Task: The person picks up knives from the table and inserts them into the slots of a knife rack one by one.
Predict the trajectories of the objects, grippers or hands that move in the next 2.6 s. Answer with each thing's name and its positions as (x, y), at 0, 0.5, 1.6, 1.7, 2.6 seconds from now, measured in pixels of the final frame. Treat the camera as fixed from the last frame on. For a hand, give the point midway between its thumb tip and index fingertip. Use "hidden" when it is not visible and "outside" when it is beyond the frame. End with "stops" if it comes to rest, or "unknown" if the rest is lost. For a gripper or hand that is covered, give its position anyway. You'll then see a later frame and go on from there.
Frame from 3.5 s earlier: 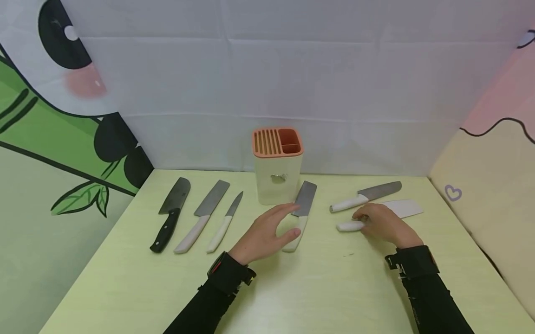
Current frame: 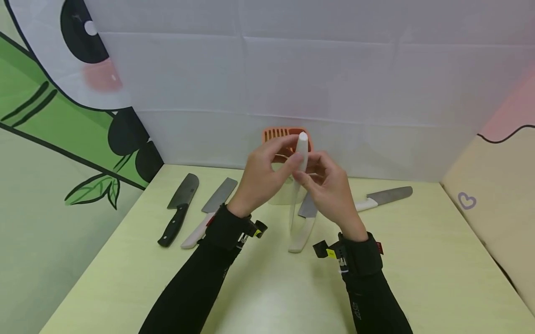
white-handled knife with broad pale blade: (297, 184) (296, 183) (290, 177) (288, 176) (283, 162)
left hand: (293, 149) (299, 150) (293, 142) (290, 139) (284, 120)
right hand: (288, 168) (288, 169) (300, 155) (296, 155) (285, 165)

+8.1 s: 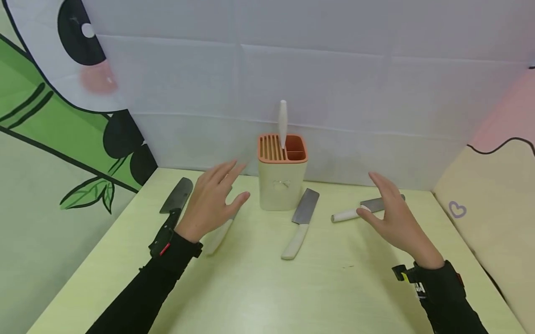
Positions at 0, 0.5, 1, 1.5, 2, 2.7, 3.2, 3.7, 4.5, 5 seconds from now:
white-handled knife with metal end cap: (368, 208) (368, 208) (368, 208) (368, 208) (367, 178) (369, 178) (364, 167) (359, 149) (321, 141) (311, 149)
left hand: (238, 180) (236, 188) (244, 196) (263, 201) stops
right hand: (354, 192) (371, 183) (366, 187) (347, 187) (342, 192) (344, 191) (345, 174) (340, 154) (303, 142) (294, 150)

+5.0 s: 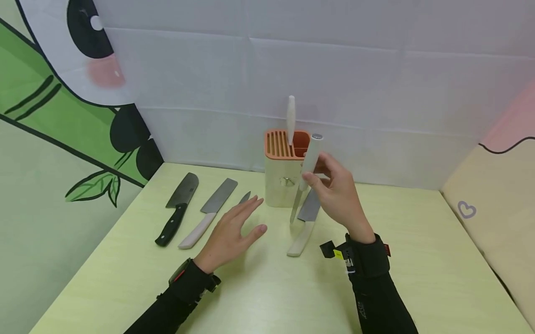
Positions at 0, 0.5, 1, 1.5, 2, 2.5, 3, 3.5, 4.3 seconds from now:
white-handled knife with metal end cap: (304, 179) (304, 180) (305, 175) (304, 176) (301, 180) (301, 175) (299, 172) (298, 169) (297, 159)
left hand: (256, 213) (257, 197) (293, 141) (312, 141) (309, 145) (309, 139) (307, 138) (305, 131) (304, 115)
right hand: (296, 166) (297, 166) (295, 162) (294, 163) (292, 167) (305, 157) (309, 152) (293, 163) (286, 166)

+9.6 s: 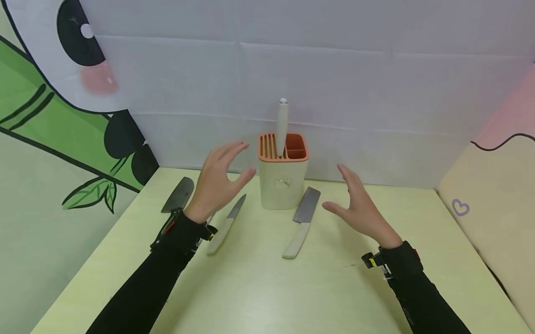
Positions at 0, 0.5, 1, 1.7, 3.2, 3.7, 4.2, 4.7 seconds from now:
white-handled square-tipped cleaver: (303, 222) (303, 222) (303, 222) (303, 222) (310, 206) (315, 194) (313, 183) (297, 184)
left hand: (243, 158) (237, 197) (241, 205) (246, 205) unknown
right hand: (322, 185) (330, 204) (331, 207) (298, 224) (292, 227) (306, 197) (312, 175) (295, 169)

